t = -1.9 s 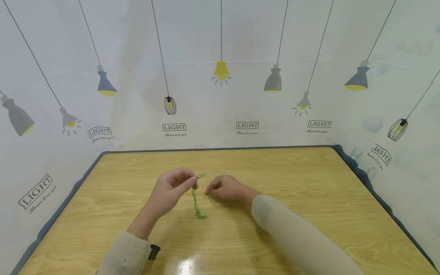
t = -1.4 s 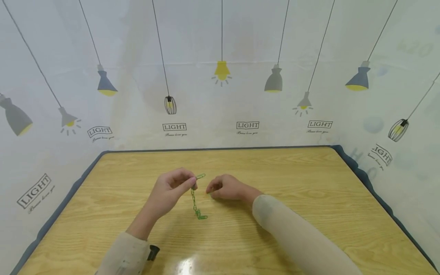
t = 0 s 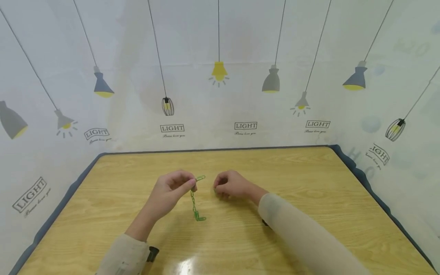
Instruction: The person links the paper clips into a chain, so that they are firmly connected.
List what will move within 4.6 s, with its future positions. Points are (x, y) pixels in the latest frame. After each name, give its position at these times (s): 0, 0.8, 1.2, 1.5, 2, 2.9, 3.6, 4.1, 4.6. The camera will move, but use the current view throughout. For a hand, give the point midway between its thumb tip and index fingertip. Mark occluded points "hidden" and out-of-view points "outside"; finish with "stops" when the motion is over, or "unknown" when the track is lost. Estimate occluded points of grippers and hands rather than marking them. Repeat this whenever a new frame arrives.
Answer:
green paper clip chain: (194, 202) (193, 202) (196, 202) (195, 203) (197, 201) (200, 200) (200, 198) (205, 180) (219, 175)
right hand: (215, 186) (216, 168) (217, 166) (217, 168) (213, 173) (216, 176) (221, 174) (237, 164) (257, 157)

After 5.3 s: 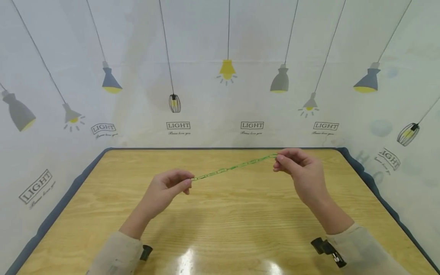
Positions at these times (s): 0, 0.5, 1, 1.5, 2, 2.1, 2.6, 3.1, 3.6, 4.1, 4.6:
green paper clip chain: (232, 168) (234, 168) (233, 170) (227, 182) (223, 191) (223, 188) (223, 196) (219, 195) (220, 195) (220, 197) (223, 194)
left hand: (194, 178) (190, 178) (185, 174) (185, 168) (196, 168) (199, 168) (213, 170) (217, 174) (218, 174) (218, 174) (217, 170)
right hand: (274, 155) (279, 156) (281, 158) (272, 163) (258, 165) (256, 165) (237, 166) (228, 168) (227, 169) (224, 174) (225, 178)

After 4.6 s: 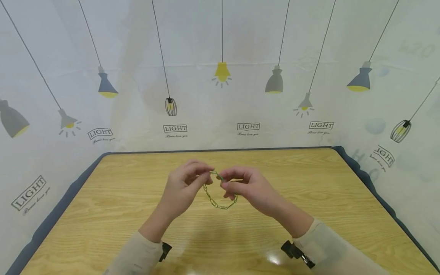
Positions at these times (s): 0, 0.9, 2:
green paper clip chain: (220, 196) (225, 193) (226, 212)
left hand: (214, 172) (214, 187) (218, 205)
right hand: (221, 179) (237, 178) (233, 205)

